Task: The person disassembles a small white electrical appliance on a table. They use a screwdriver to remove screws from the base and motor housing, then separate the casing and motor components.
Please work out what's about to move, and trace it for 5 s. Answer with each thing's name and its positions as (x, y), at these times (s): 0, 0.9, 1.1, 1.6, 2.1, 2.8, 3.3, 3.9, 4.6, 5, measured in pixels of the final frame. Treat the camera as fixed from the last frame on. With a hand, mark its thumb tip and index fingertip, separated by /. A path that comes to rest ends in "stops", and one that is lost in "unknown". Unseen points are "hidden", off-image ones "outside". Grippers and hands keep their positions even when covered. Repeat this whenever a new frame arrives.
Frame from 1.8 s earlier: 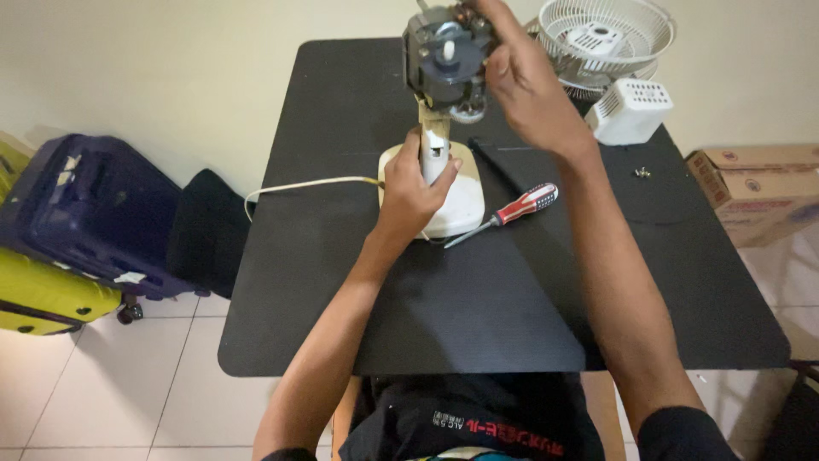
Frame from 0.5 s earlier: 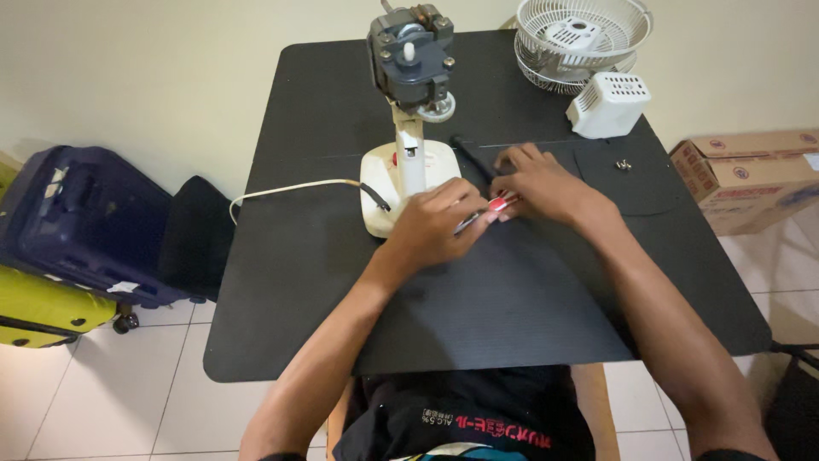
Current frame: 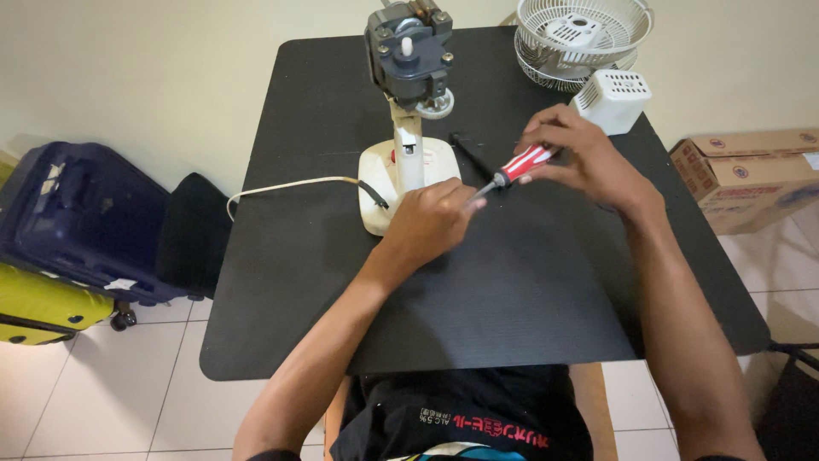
American flag screwdriver: (517, 168) (530, 136) (514, 141) (499, 150) (517, 144) (530, 134) (460, 77) (447, 68) (450, 113) (450, 119)
left hand: (483, 203)/(469, 203) (433, 164)/(410, 154) (424, 147)/(372, 114) (431, 129)/(422, 137) (419, 134)/(411, 123) (430, 132)/(424, 146) (434, 130)/(414, 117) (420, 108)/(401, 79) (420, 98)/(390, 84) (423, 98)/(395, 86)
right hand: (524, 185)/(516, 152) (530, 129)/(501, 150) (503, 139)/(485, 163) (485, 154)/(471, 177) (492, 154)/(476, 160) (486, 136)/(504, 147) (396, 62)/outside (389, 78)/(396, 8) (390, 118)/(402, 25) (392, 117)/(402, 31)

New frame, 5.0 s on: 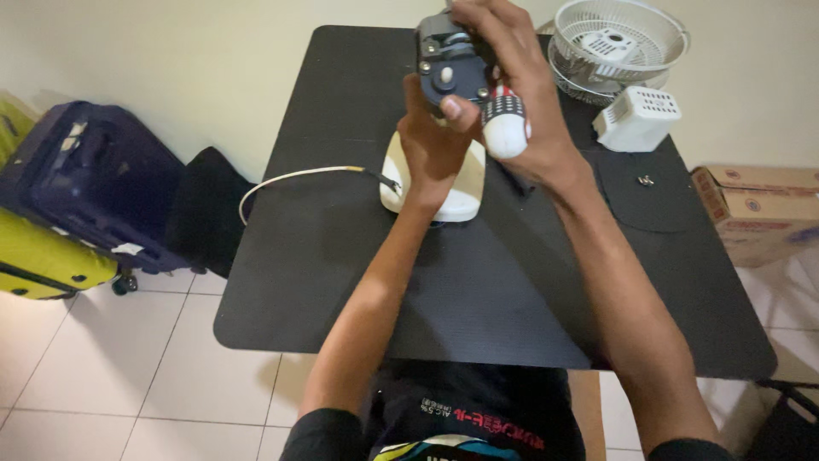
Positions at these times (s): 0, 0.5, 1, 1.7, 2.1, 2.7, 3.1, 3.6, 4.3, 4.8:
white fan stand with exposed motor: (442, 108) (442, 112) (445, 103) (453, 110) (458, 106) (462, 87) (464, 83) (454, 90) (449, 93) (447, 92)
American flag screwdriver: (503, 115) (508, 128) (526, 101) outside outside outside outside outside outside outside
left hand: (467, 93)/(435, 77) (466, 92)/(432, 72) (468, 97)/(432, 80) (474, 108)/(428, 56) (460, 139)/(400, 48) (506, 108)/(479, 55) (502, 94)/(483, 76) (500, 100)/(485, 86) (495, 109)/(451, 24) (497, 103)/(449, 27)
right hand: (441, 108)/(462, 22) (442, 120)/(464, 32) (461, 95)/(475, 6) outside/(633, 36) outside outside outside outside outside outside

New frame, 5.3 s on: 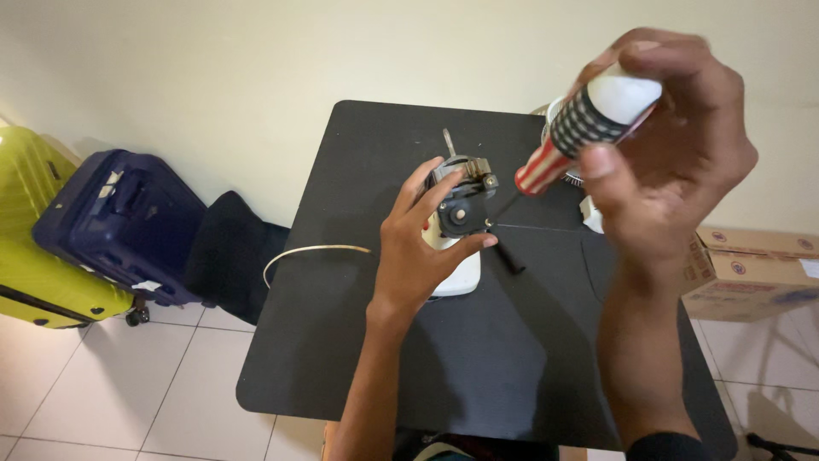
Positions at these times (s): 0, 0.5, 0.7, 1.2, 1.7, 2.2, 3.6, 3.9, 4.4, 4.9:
American flag screwdriver: (569, 141) (561, 131) (566, 125) (568, 114) (568, 119) (563, 113) (580, 117) (573, 114) (587, 156) (572, 146)
left hand: (496, 242)/(461, 171) (497, 243)/(462, 169) (497, 244)/(461, 170) (496, 242)/(465, 171) (493, 236)/(480, 212) (491, 236)/(485, 216) stops
right hand: (557, 152)/(636, 62) (595, 128)/(626, 48) (573, 136)/(620, 61) (554, 124)/(640, 29) (558, 117)/(650, 8) (592, 120)/(638, 22) (569, 114)/(655, 10) (587, 111)/(648, 30) (559, 169)/(670, 87) (574, 167)/(657, 71)

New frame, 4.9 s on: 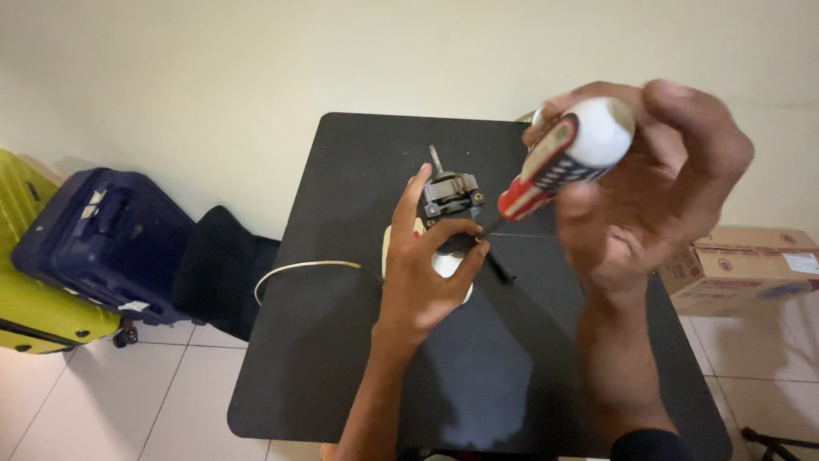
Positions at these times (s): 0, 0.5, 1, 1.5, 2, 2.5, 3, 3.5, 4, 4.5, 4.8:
white fan stand with exposed motor: (445, 236) (444, 233) (443, 235) (451, 244) (453, 243) (464, 237) (460, 237) (440, 245) (437, 223) (443, 201) (443, 197)
American flag screwdriver: (553, 169) (553, 154) (628, 143) (521, 230) (509, 252) (499, 257) (514, 264) (504, 258) (495, 241) (497, 193) (504, 195)
left hand: (484, 248)/(474, 232) (484, 247)/(472, 232) (489, 246)/(468, 238) (477, 267)/(446, 211) (476, 265)/(446, 211) (475, 266)/(450, 212) (480, 266)/(405, 207) (439, 271)/(437, 241) (447, 231)/(439, 217) (445, 216)/(442, 197) (444, 210)/(443, 193)
right hand: (555, 191)/(633, 94) (552, 172)/(631, 72) (628, 145)/(735, 71) (479, 246)/(494, 221) (487, 270)/(495, 237) (482, 268)/(484, 229) (497, 267)/(484, 235) (495, 276)/(487, 238) (486, 248)/(470, 216) (482, 202)/(493, 181) (484, 208)/(478, 176)

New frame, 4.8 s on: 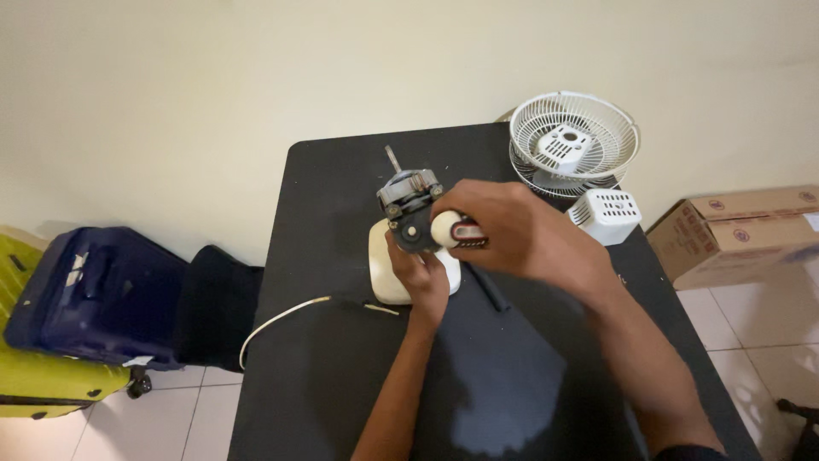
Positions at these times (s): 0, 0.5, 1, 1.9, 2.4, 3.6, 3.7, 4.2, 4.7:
American flag screwdriver: (466, 232) (515, 237) (502, 250) (509, 249) (543, 163) (420, 119) (409, 121) (348, 134) (366, 120)
left hand: (420, 238)/(415, 223) (374, 260)/(367, 214) (476, 293)/(459, 294) (408, 247)/(396, 249) (389, 217)/(387, 197) (397, 214)/(395, 195) (398, 213)/(396, 195) (405, 217)/(395, 205) (451, 247)/(381, 177)
right hand: (447, 249)/(436, 216) (506, 250)/(509, 236) (500, 266)/(503, 246) (485, 290)/(477, 257) (653, 151)/(537, 140) (415, 113)/(420, 68) (407, 132)/(412, 62) (363, 120)/(339, 59) (336, 142)/(357, 66)

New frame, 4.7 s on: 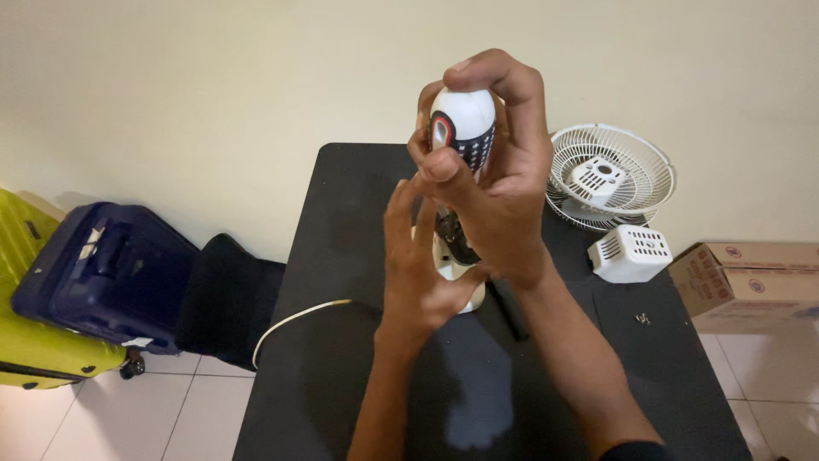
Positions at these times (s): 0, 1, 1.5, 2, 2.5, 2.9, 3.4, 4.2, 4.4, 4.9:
American flag screwdriver: (461, 143) (464, 153) (466, 157) (477, 141) (462, 143) (455, 156) (456, 173) (466, 177) (470, 143) (481, 135)
left hand: (494, 268)/(436, 191) (497, 267)/(450, 187) (496, 268)/(449, 197) (489, 273)/(450, 194) (450, 237)/(449, 212) (451, 226)/(450, 213) (451, 225)/(453, 221) (451, 228)/(453, 212) (458, 229)/(455, 216) (451, 230)/(451, 214)
right hand: (432, 163)/(455, 88) (521, 132)/(458, 93) (469, 147)/(479, 78) (531, 136)/(505, 46) (451, 164)/(497, 54) (452, 181)/(476, 69) (495, 279)/(531, 191) (429, 209)/(526, 117) (456, 159)/(490, 83) (460, 166)/(509, 65)

